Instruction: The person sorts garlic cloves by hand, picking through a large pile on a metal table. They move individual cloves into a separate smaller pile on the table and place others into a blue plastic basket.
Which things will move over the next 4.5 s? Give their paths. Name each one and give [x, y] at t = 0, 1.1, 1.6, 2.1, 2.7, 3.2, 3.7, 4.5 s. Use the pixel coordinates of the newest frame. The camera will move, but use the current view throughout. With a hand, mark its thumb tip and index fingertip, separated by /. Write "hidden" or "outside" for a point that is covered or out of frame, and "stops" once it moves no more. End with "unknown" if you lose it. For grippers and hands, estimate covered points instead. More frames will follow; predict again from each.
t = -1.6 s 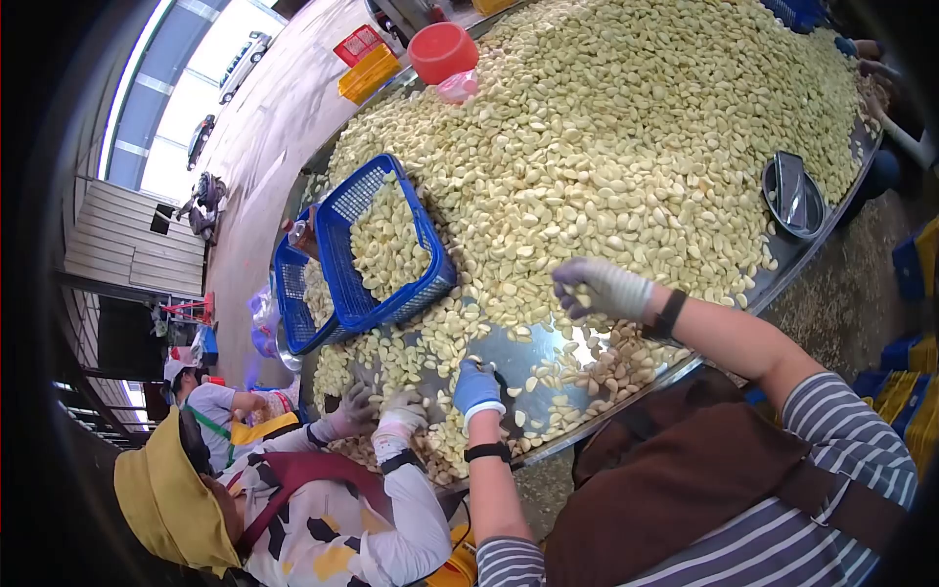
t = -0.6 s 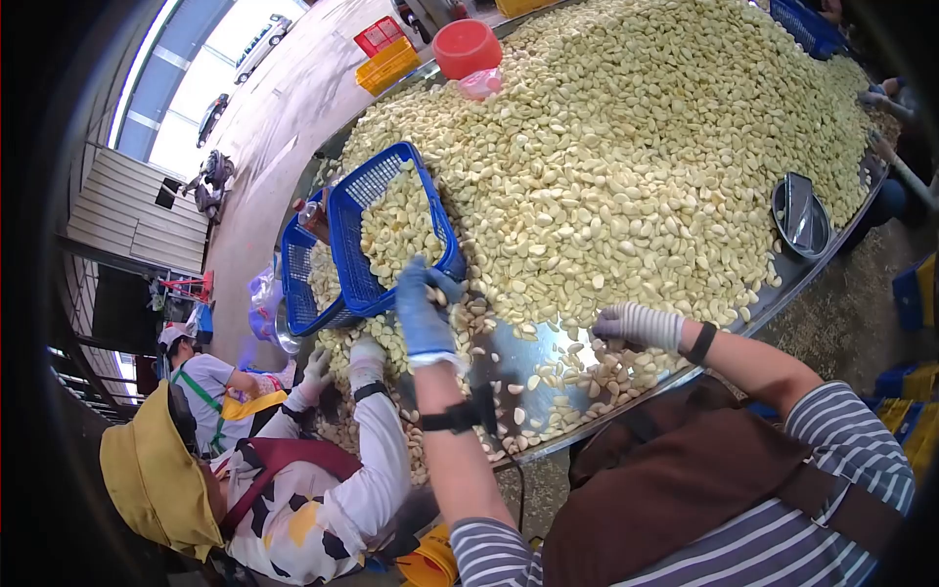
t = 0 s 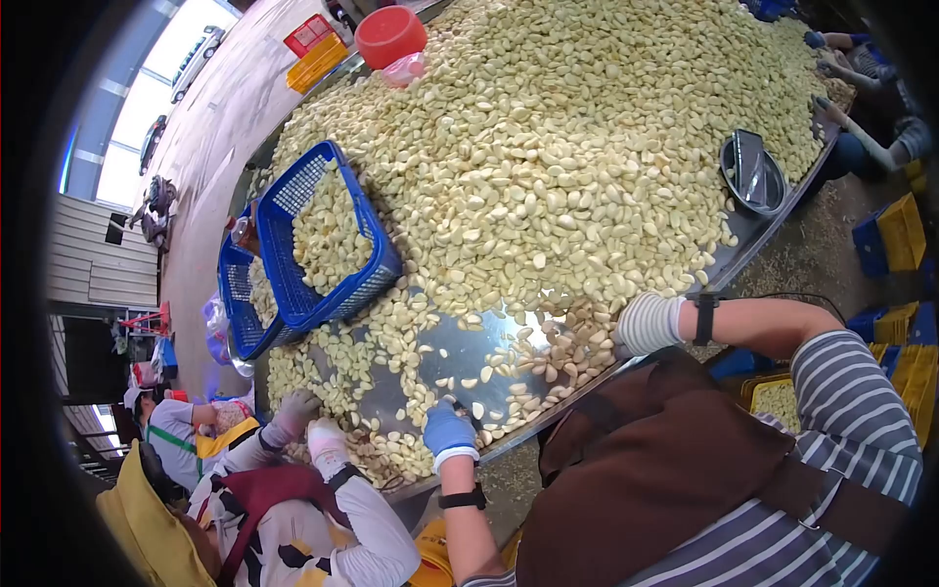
left hand: [462, 411]/[452, 404] [613, 336]/[611, 320] [580, 335]/[582, 326] [554, 327]/[557, 332] [546, 394]/[539, 401] [550, 389]/[537, 389] [499, 441]/[490, 441] [558, 322]/[554, 308]
right hand: [624, 350]/[638, 340] [615, 338]/[612, 345] [590, 341]/[585, 348] [692, 328]/[695, 327] [606, 307]/[606, 306] [625, 320]/[617, 301] [639, 288]/[635, 284] [614, 308]/[609, 304]

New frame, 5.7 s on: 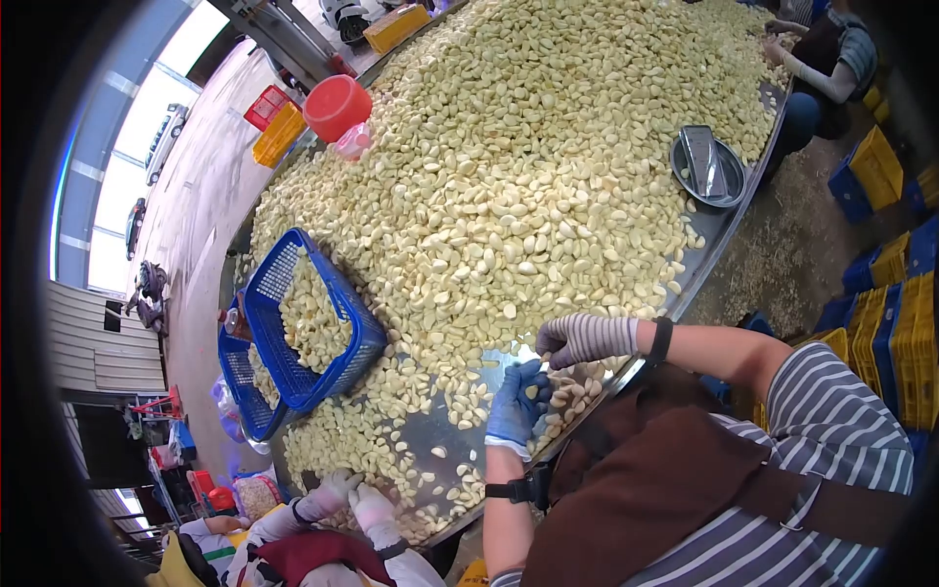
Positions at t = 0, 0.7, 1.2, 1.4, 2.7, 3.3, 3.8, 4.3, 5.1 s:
handful of peeled garlic cloves: [531, 392] [502, 396] [481, 398] [483, 393] [478, 396] [501, 396] [531, 420] [518, 412] hidden
left hand: [506, 367]/[535, 364] [525, 346]/[516, 333] [476, 384]/[482, 374] [475, 376]/[482, 372] [476, 376]/[474, 367] [486, 372]/[506, 366] [527, 394]/[533, 388] [503, 390]/[518, 387] [543, 366]/[547, 361]
right hand: [551, 369]/[543, 356] [588, 368]/[589, 359] [538, 336]/[537, 331] [540, 344]/[538, 340] [512, 346]/[510, 343] [541, 371]/[544, 360] [540, 374]/[539, 366] [560, 381]/[554, 372] [609, 358]/[612, 352]

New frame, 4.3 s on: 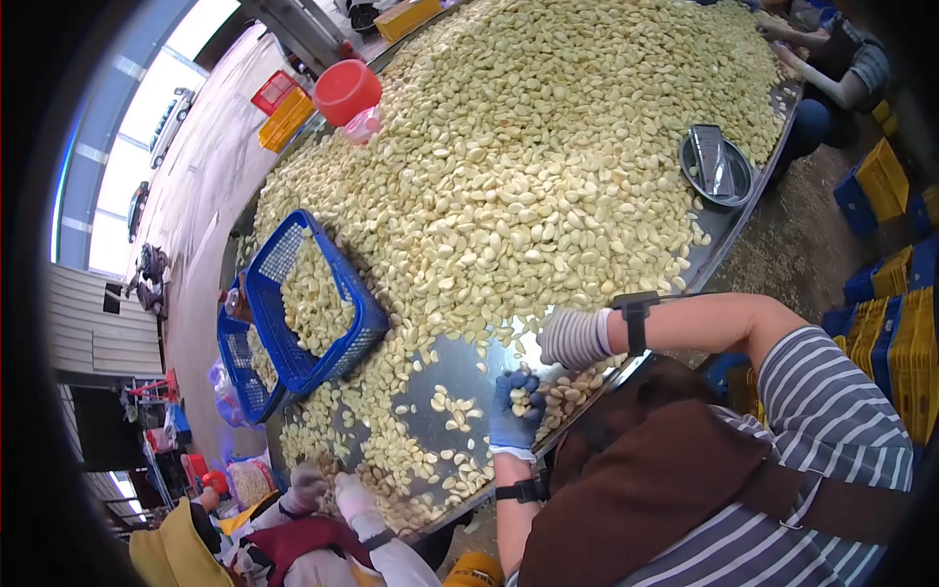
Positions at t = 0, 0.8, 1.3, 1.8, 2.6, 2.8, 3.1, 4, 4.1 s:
handful of peeled garlic cloves: [519, 401] hidden hidden hidden hidden hidden hidden [500, 347] [505, 344]
left hand: [505, 377]/[520, 375] [546, 355]/[550, 350] [498, 334]/[490, 318] [586, 351]/[582, 331] [415, 451]/[402, 439] [509, 415]/[502, 405] [472, 445]/[469, 448] [492, 333]/[499, 330] [487, 334]/[495, 329]
right hand: [563, 371]/[556, 362] [613, 350]/[615, 344] [646, 346]/[637, 330] [644, 324]/[657, 309] [558, 373]/[550, 367] [596, 288]/[597, 285] [597, 293]/[596, 287] [550, 292]/[541, 282] [530, 314]/[521, 300]

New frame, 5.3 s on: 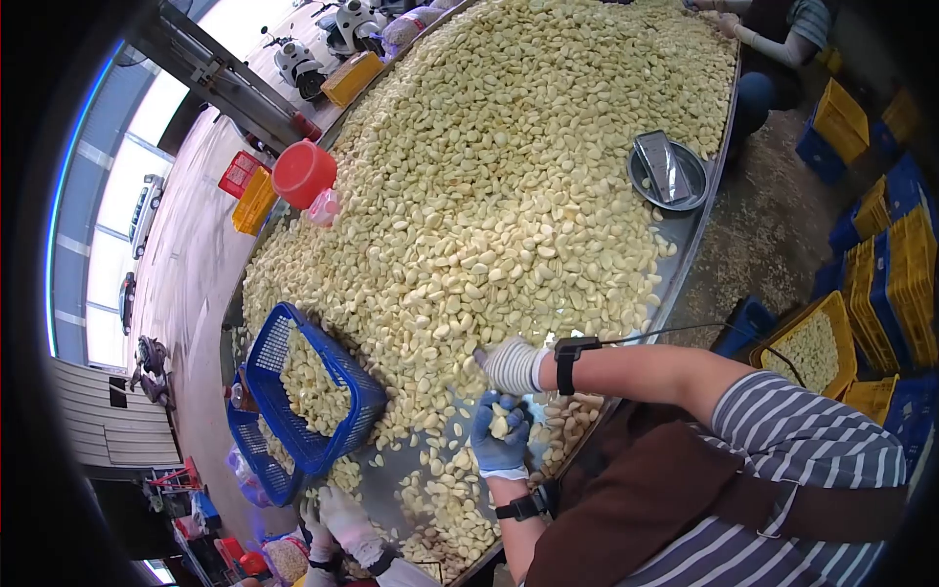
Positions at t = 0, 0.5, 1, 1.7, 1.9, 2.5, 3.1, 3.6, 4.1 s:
handful of peeled garlic cloves: [499, 423] [507, 441] [436, 479] [485, 466] [518, 434] [437, 412] hidden hidden hidden
left hand: [478, 411]/[489, 396] [497, 423]/[501, 411] [418, 459]/[420, 456] [479, 444]/[478, 431] [500, 416]/[513, 399] [406, 401]/[416, 383] [589, 409]/[585, 388] [474, 542]/[474, 542] [457, 507]/[444, 500]
right hand: [504, 377]/[491, 357] [598, 341]/[585, 319] [558, 264]/[554, 260] [554, 313]/[556, 312] [560, 309]/[554, 313] [589, 386]/[583, 373] [601, 299]/[597, 291] [593, 310]/[585, 299] [465, 402]/[465, 406]

